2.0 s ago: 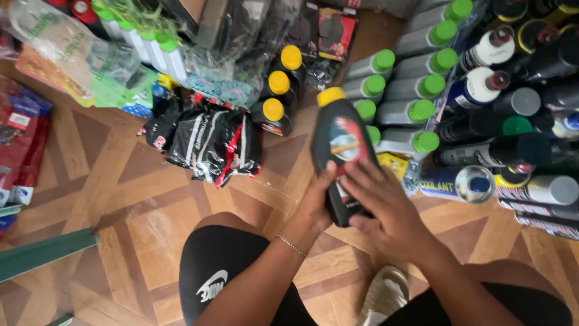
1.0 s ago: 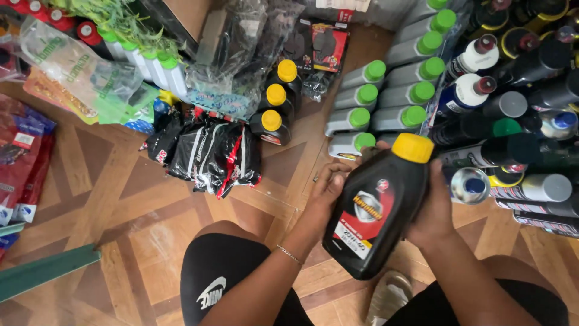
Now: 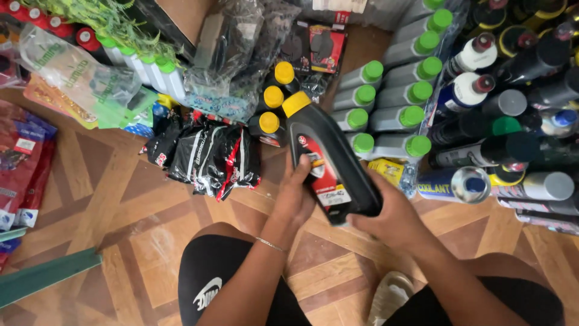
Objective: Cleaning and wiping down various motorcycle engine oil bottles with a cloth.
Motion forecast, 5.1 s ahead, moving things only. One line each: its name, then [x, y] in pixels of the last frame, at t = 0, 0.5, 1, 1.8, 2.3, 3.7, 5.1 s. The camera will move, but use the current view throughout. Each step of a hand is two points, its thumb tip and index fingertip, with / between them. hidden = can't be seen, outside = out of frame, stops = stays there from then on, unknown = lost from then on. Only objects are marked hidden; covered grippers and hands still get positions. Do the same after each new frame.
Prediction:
black oil bottle with yellow cap: [331, 161] [320, 180] [270, 160] [262, 145] [257, 144] [260, 148] [260, 148]
dark olive cloth: [368, 232] [364, 197] [352, 202] [358, 198] [360, 186] [405, 209] [328, 196]
grey oil bottle with green cap: [356, 145] [356, 145] [356, 145] [356, 145] [356, 145] [366, 169] [326, 197]
left hand: [300, 154]/[305, 136] [320, 172]/[305, 152] [274, 161]/[265, 151] [278, 147]/[247, 132] [271, 145]/[242, 130] [352, 177]/[350, 150] [310, 153]/[320, 152]
right hand: [348, 219]/[353, 172] [357, 206]/[354, 184] [348, 213]/[342, 190] [353, 207]/[348, 182] [357, 196]/[351, 173] [408, 199]/[393, 177] [328, 217]/[329, 170]

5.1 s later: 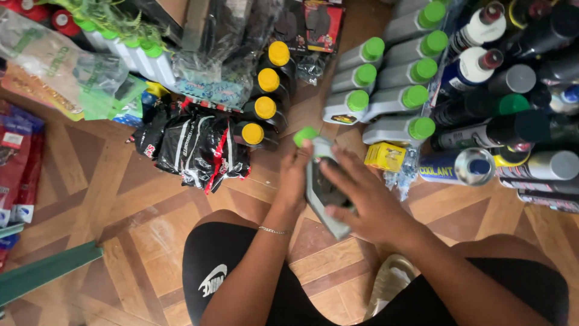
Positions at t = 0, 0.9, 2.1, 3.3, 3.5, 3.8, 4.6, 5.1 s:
dark olive cloth: [327, 185] hidden [366, 179] [383, 165] [393, 164] [401, 165] [397, 155] [379, 164]
grey oil bottle with green cap: [326, 186] [331, 179] [351, 189] [292, 150] stops
grey oil bottle with green cap: [346, 107] [346, 107] [346, 107] [346, 107] [352, 107] [343, 128] [324, 237] [335, 177]
left hand: [308, 142]/[318, 141] [287, 137]/[316, 133] [362, 214]/[359, 162] [334, 149]/[340, 111] [351, 123]/[359, 84] [340, 138]/[349, 110] [327, 240]/[336, 221] [294, 151]/[309, 133]
right hand: [328, 206]/[328, 158] [370, 172]/[354, 175] [355, 211]/[371, 171] [385, 179]/[400, 176] [401, 178]/[406, 159] [407, 177]/[412, 162] [405, 167]/[412, 157] [382, 180]/[372, 155]

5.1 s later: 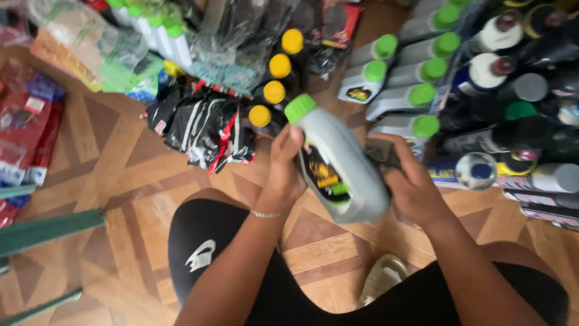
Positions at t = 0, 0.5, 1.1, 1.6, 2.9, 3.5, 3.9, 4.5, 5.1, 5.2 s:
dark olive cloth: [381, 154] [377, 159] [373, 165] [355, 169] [354, 123] [330, 103] [374, 72] [395, 97] hidden hidden
grey oil bottle with green cap: [337, 163] [342, 195] [353, 195] [325, 139] [329, 124] [299, 115] stops
grey oil bottle with green cap: [362, 81] [362, 81] [362, 81] [362, 81] [362, 81] [362, 81] [359, 83] [367, 119] [370, 180] [370, 188]
left hand: [298, 131]/[314, 117] [321, 142]/[344, 138] [358, 161]/[353, 148] [293, 112]/[311, 114] [368, 217]/[374, 193] [355, 218]/[360, 192] [354, 216]/[361, 191] [353, 160]/[334, 125] [360, 211]/[362, 162] [358, 209]/[362, 158]
right hand: [383, 169]/[375, 145] [379, 175]/[345, 179] [357, 178]/[369, 139] [351, 189]/[338, 159] [346, 131]/[357, 111] [317, 113]/[326, 101] [378, 81]/[382, 59] [394, 114]/[399, 85] [382, 158]/[387, 148] [378, 153]/[378, 156]

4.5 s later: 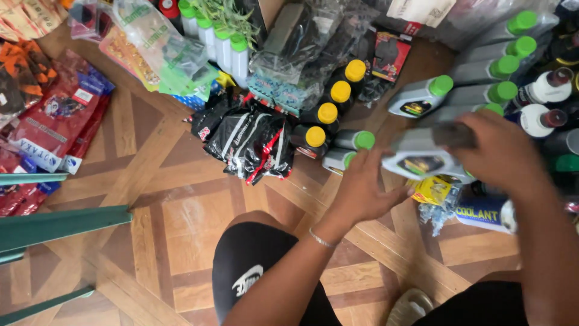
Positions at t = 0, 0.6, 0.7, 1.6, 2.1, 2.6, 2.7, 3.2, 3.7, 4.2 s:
dark olive cloth: [452, 136] hidden hidden [450, 178] [398, 188] [432, 170] [438, 167] [458, 199] [449, 195] hidden
grey oil bottle with green cap: [425, 154] [429, 215] [428, 223] [425, 214] [400, 159] [409, 187] [408, 168] [422, 231] [422, 196] [405, 123]
left hand: [408, 192]/[392, 155] [407, 243]/[415, 194] [405, 241]/[415, 191] [414, 205]/[413, 173] [381, 162]/[372, 136] [381, 171]/[401, 167] [376, 158]/[390, 145] [419, 227]/[421, 193] [412, 221]/[415, 174] [413, 233]/[422, 217]
right hand: [449, 151]/[458, 124] [435, 194]/[438, 184] [432, 188]/[427, 191] [454, 186]/[460, 150] [397, 205]/[405, 166] [442, 182]/[415, 175] [441, 179]/[414, 173] [473, 182]/[478, 149] [438, 190]/[437, 176] [417, 105]/[432, 98]

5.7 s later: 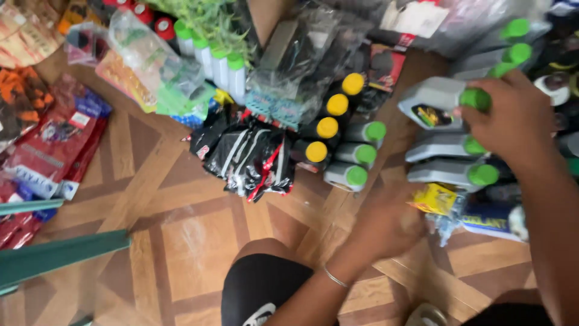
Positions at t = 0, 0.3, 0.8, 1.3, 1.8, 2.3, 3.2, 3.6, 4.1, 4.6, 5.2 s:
dark olive cloth: [482, 101] [505, 237] [473, 221] [445, 207] [420, 195] [442, 202] [453, 222] [474, 213] [507, 151] hidden hidden
grey oil bottle with green cap: [438, 103] [448, 226] [439, 234] [447, 208] [417, 206] [427, 201] [410, 195] [448, 256] [468, 161] [382, 101] [391, 116]
left hand: [423, 221]/[419, 187] [433, 255]/[423, 189] [428, 256]/[412, 223] [409, 225]/[402, 189] [407, 200]/[394, 171] [387, 180]/[392, 159] [354, 170]/[378, 160] [444, 264]/[433, 222] [416, 240]/[413, 206] outside/[410, 279] [489, 292]/[488, 225]
right hand: [457, 112]/[474, 92] [471, 237]/[467, 202] [459, 204]/[455, 194] [404, 236]/[395, 200] [423, 233]/[419, 204] [443, 216]/[452, 180] [466, 214]/[434, 181] [450, 230]/[448, 194] [468, 155]/[497, 137] [377, 107]/[387, 91] [443, 160]/[460, 140]

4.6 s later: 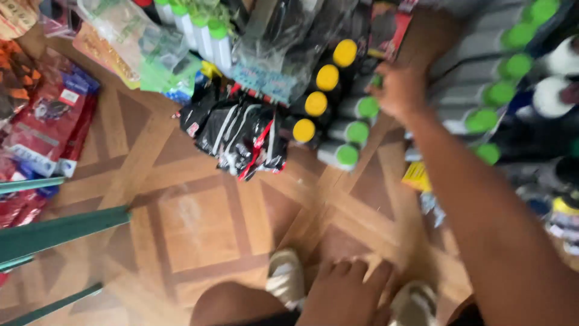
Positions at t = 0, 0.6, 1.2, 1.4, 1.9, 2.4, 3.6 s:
dark olive cloth: hidden hidden [466, 159] [496, 158] outside hidden [485, 227]
grey oil bottle with green cap: [366, 84] [371, 100] [371, 100] [371, 100] [371, 100] [371, 100] hidden
grey oil bottle with green cap: [475, 152] [461, 159] [451, 153] [475, 159] hidden outside outside
left hand: [390, 316]/[390, 267] [448, 285]/[452, 216] [382, 221]/[388, 177] [376, 225]/[384, 179] [482, 289]/[481, 184] [435, 231]/[417, 178] [434, 240]/[409, 166]
right hand: [367, 90]/[378, 72] [435, 145]/[453, 122] [445, 170]/[459, 143] [467, 164]/[483, 139] outside [457, 188]/[452, 160] [476, 266]/[425, 190]

